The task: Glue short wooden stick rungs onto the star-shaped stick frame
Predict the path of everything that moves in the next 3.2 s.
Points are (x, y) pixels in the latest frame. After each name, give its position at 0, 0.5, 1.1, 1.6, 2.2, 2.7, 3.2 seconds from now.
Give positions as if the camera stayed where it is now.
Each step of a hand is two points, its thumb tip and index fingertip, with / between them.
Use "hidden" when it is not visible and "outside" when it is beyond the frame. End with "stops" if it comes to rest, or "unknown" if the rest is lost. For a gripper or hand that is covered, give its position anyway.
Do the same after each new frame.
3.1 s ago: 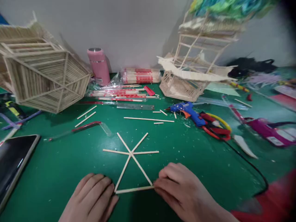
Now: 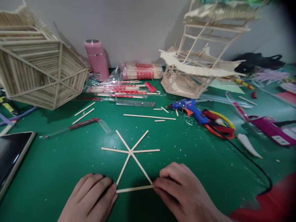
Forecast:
left hand: (110, 195)/(119, 187) (111, 195)/(118, 186) (111, 195)/(118, 187) (111, 195)/(118, 187) (112, 195)/(117, 188) (115, 195)/(118, 187) (117, 196)/(118, 186)

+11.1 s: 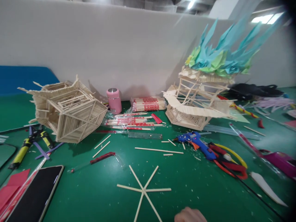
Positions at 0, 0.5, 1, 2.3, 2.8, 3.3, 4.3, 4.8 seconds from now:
long wooden stick: hidden outside outside outside outside (168, 184) (147, 159) (147, 159)

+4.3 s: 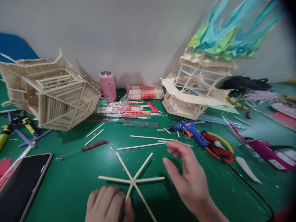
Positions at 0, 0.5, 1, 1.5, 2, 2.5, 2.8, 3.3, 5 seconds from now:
star-shaped stick frame: (136, 177) (135, 179) (136, 179) (130, 185) (130, 186) (128, 184) (128, 185) (127, 187) (133, 179)
right hand: (168, 160)/(167, 146) (142, 183)/(133, 183) (136, 175)/(133, 185) (130, 183)/(127, 190) (130, 183)/(127, 189) (142, 173)/(137, 176) (147, 172)/(143, 178) (146, 183)/(140, 180) unknown

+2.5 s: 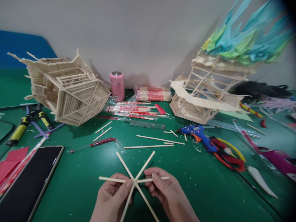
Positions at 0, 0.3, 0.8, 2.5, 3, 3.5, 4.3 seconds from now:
star-shaped stick frame: (135, 181) (136, 182) (135, 184) (139, 177) stops
left hand: (132, 179)/(130, 186) (137, 179)/(135, 191) (137, 180)/(135, 192) (129, 187)/(142, 174) (130, 186)/(142, 174) (128, 186)/(140, 177) (135, 187)/(141, 177)
right hand: (150, 172)/(144, 175) (155, 172)/(150, 178) (153, 182)/(147, 179) unknown

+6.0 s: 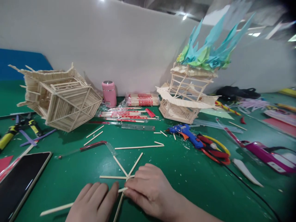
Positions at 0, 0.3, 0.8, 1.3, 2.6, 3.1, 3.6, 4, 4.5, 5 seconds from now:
long wooden stick: (88, 201) (88, 187) (90, 186) (91, 186) (86, 192) stops
blue hot glue gun: (186, 133) (186, 133) (187, 133) (191, 128) (210, 123) (190, 132) (188, 131) stops
left hand: (114, 196)/(119, 184) (104, 185)/(109, 176) (103, 186)/(106, 177) (103, 186)/(106, 177) (183, 132)/(180, 126) unknown
right hand: (127, 191)/(128, 192) (167, 144)/(164, 143) (197, 142)/(199, 139) (195, 136)/(197, 137) (215, 133)/(213, 136) (196, 138)/(196, 140) unknown

